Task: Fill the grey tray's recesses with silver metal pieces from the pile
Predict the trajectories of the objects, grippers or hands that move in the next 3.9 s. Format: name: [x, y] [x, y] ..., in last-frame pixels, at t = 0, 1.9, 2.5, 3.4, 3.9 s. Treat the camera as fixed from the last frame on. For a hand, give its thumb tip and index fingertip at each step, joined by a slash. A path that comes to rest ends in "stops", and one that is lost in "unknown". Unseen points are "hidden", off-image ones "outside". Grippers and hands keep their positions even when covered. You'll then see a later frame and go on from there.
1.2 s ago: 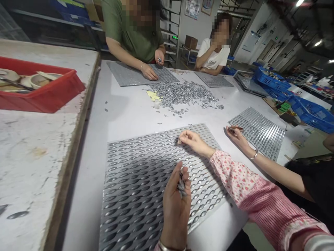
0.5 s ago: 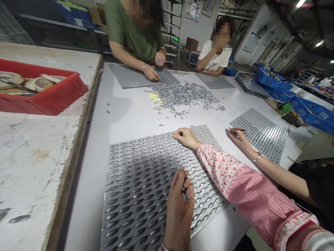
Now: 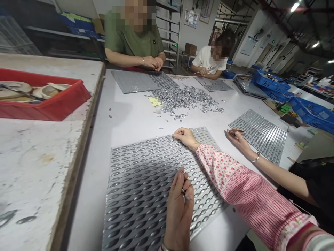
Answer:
handful of silver metal pieces: [184, 193] [190, 191] [189, 191] [189, 192] [183, 189]
left hand: [182, 175]/[182, 170] [189, 176]/[188, 169] [188, 174]/[190, 169] [188, 176]/[187, 172] [181, 174]/[179, 165]
right hand: [173, 136]/[173, 137] [172, 171]/[171, 167] [174, 165]/[170, 167] [181, 138]/[181, 139] [183, 180]/[181, 176]

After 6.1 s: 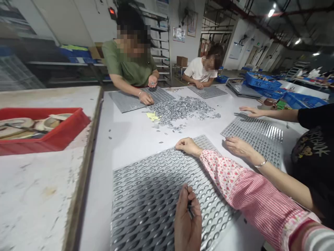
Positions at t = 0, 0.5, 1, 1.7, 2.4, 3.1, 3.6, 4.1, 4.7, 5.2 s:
handful of silver metal pieces: [190, 207] [191, 208] [188, 206] [190, 209] [187, 203] [190, 206] [189, 208] [190, 202] [193, 200] [225, 213]
left hand: [188, 192]/[186, 185] [187, 192]/[185, 186] [181, 193]/[179, 186] [185, 191]/[185, 186] [183, 193]/[181, 183] [188, 192]/[186, 187] [183, 189]/[183, 185] [188, 191]/[186, 182] [184, 189]/[188, 178] [220, 199]/[223, 195]
right hand: [175, 147]/[176, 148] [176, 149]/[176, 151] [182, 181]/[180, 178] [174, 147]/[173, 148] [181, 171]/[179, 173] [179, 144]/[179, 145] [185, 188]/[183, 184] [181, 146]/[180, 147] [188, 182]/[187, 178] [224, 170]/[220, 173]

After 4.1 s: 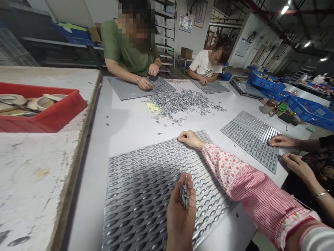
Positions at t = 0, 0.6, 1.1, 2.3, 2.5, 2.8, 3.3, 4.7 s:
handful of silver metal pieces: [184, 195] [188, 192] [218, 207] [201, 202] [200, 202] [194, 196] [198, 198] [200, 204]
left hand: [184, 184]/[182, 175] [179, 181]/[184, 171] [215, 194]/[218, 190] [203, 188]/[204, 192] [199, 188]/[201, 186] [193, 192]/[192, 185] [198, 192]/[196, 185] [201, 194]/[200, 189]
right hand: [179, 139]/[178, 140] [185, 175]/[183, 171] [222, 166]/[217, 168] [203, 185]/[199, 183] [205, 178]/[202, 177] [201, 169]/[200, 169] [198, 171]/[199, 172] [197, 165]/[198, 167]

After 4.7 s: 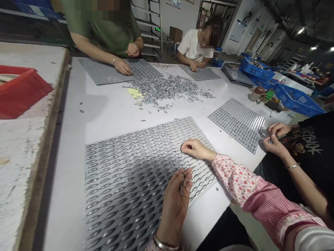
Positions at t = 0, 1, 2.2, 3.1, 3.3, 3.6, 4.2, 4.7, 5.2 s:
left hand: [183, 175]/[182, 170] [180, 172]/[181, 168] [171, 170]/[175, 161] [180, 173]/[179, 167] [180, 173]/[179, 170] [180, 173]/[179, 170] [178, 173]/[177, 168] [173, 172]/[174, 171] [175, 174]/[175, 167]
right hand: [182, 150]/[183, 152] [179, 147]/[183, 149] [178, 177]/[178, 172] [177, 145]/[179, 146] [177, 145]/[179, 147] [174, 145]/[177, 146] [170, 144]/[176, 145] [176, 175]/[174, 168] [177, 141]/[178, 144]

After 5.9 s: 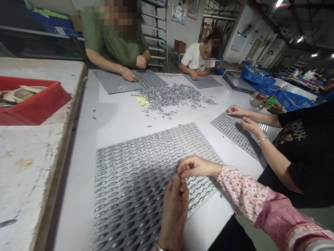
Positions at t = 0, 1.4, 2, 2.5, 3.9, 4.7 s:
handful of silver metal pieces: [181, 192] [179, 189] [178, 190] [176, 186] [175, 189] [173, 190]
left hand: [178, 175]/[180, 175] [176, 177]/[177, 174] [177, 182]/[175, 169] [163, 178]/[171, 165] [172, 180]/[173, 172] [161, 180]/[166, 165]
right hand: [181, 178]/[178, 175] [178, 165]/[178, 165] [177, 143]/[179, 144] [178, 188]/[179, 184] [178, 140]/[179, 142] [172, 191]/[170, 189]

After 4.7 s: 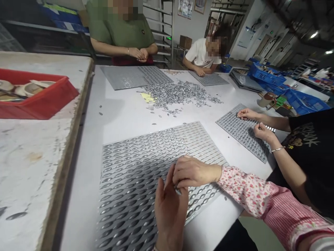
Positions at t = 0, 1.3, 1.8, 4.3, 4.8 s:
small bunch of silver metal pieces: hidden hidden hidden [197, 107] [202, 149]
left hand: [166, 179]/[171, 164] [156, 181]/[166, 169] [159, 180]/[167, 169] unknown
right hand: [176, 192]/[174, 188] [177, 186]/[173, 180] [179, 132]/[181, 134] [195, 97]/[193, 98] [196, 211]/[198, 219]

